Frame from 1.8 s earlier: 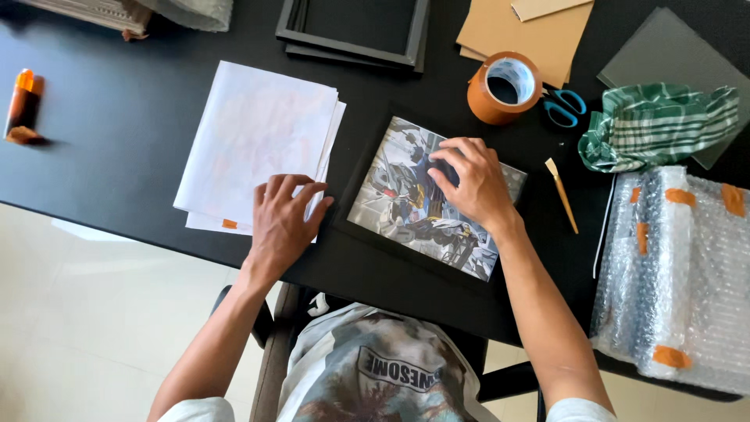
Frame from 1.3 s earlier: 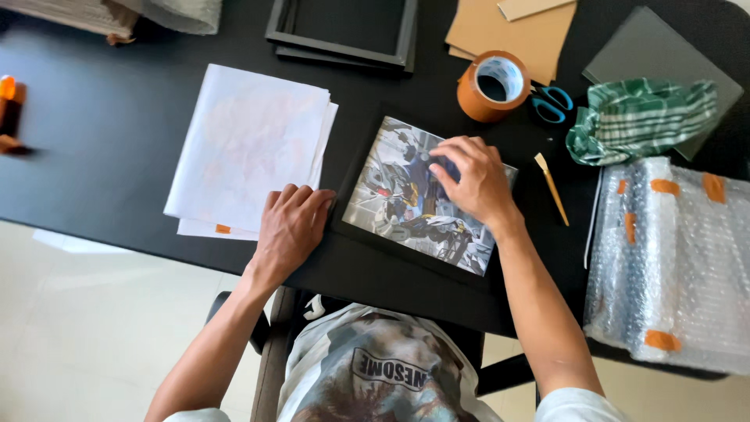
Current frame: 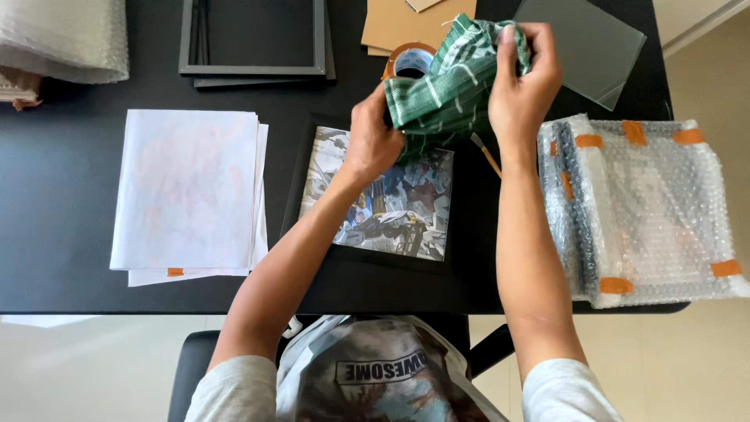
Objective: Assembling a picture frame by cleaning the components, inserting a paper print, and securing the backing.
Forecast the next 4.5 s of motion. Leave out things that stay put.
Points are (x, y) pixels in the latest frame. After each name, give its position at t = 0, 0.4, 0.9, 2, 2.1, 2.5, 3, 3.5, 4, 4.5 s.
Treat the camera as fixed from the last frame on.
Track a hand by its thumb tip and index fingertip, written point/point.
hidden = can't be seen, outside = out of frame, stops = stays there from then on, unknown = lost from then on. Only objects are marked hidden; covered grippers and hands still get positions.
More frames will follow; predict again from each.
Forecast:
green plaid cloth: (451, 84) (417, 101) (406, 100) (399, 113) (398, 112) (424, 153) (357, 215) (342, 148) (434, 178) (327, 131)
left hand: (393, 120)/(415, 89) (372, 72)/(381, 62) (365, 77)/(366, 65) (317, 87)/(330, 87) (318, 85)/(333, 88) (397, 136)/(394, 115) (327, 171)/(334, 149) (299, 165)/(294, 127) (314, 166)/(305, 134) (259, 153)/(262, 123)
right hand: (510, 33)/(505, 44) (476, 103)/(466, 105) (462, 111)/(466, 99) (498, 111)/(505, 89) (494, 112)/(502, 92) (439, 142)/(432, 123) (382, 247)/(333, 241) (333, 190)/(310, 171) (454, 206)/(422, 174) (322, 154)/(304, 131)

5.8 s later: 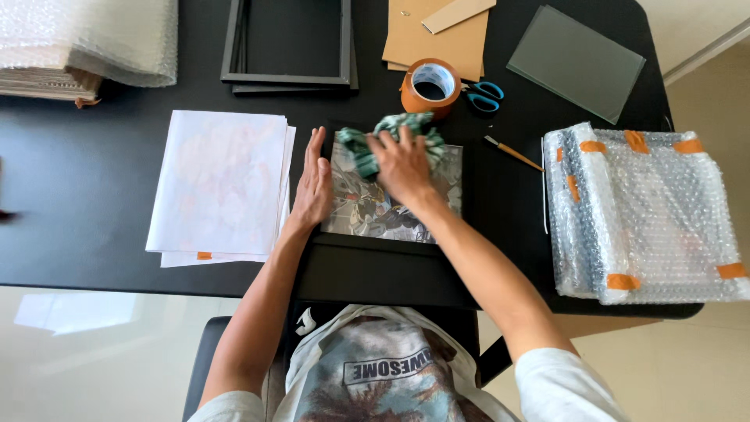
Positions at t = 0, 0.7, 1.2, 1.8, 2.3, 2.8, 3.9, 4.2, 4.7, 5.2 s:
green plaid cloth: (393, 143) (436, 223) (513, 180) (537, 187) (537, 187) (519, 175) (416, 231) (448, 165) (438, 196) (538, 83)
black picture frame with print: (391, 188) (394, 186) (394, 190) (401, 182) (390, 183) (389, 193) (391, 193) (399, 200) (397, 206) (397, 209)
left hand: (323, 157)/(324, 127) (338, 160)/(329, 132) (334, 172)/(311, 151) (327, 172)/(314, 160) (304, 189)/(301, 156) (318, 199)/(307, 186) (319, 203)/(314, 191) (328, 210)/(320, 201) stops
right hand: (388, 163)/(367, 139) (438, 253)/(410, 225) (528, 204)/(528, 158) (467, 171)/(479, 166) (469, 208)/(469, 214) (498, 196)/(527, 156) (414, 250)/(394, 251) (455, 183)/(448, 165) (440, 197)/(430, 183) (526, 107)/(526, 98)

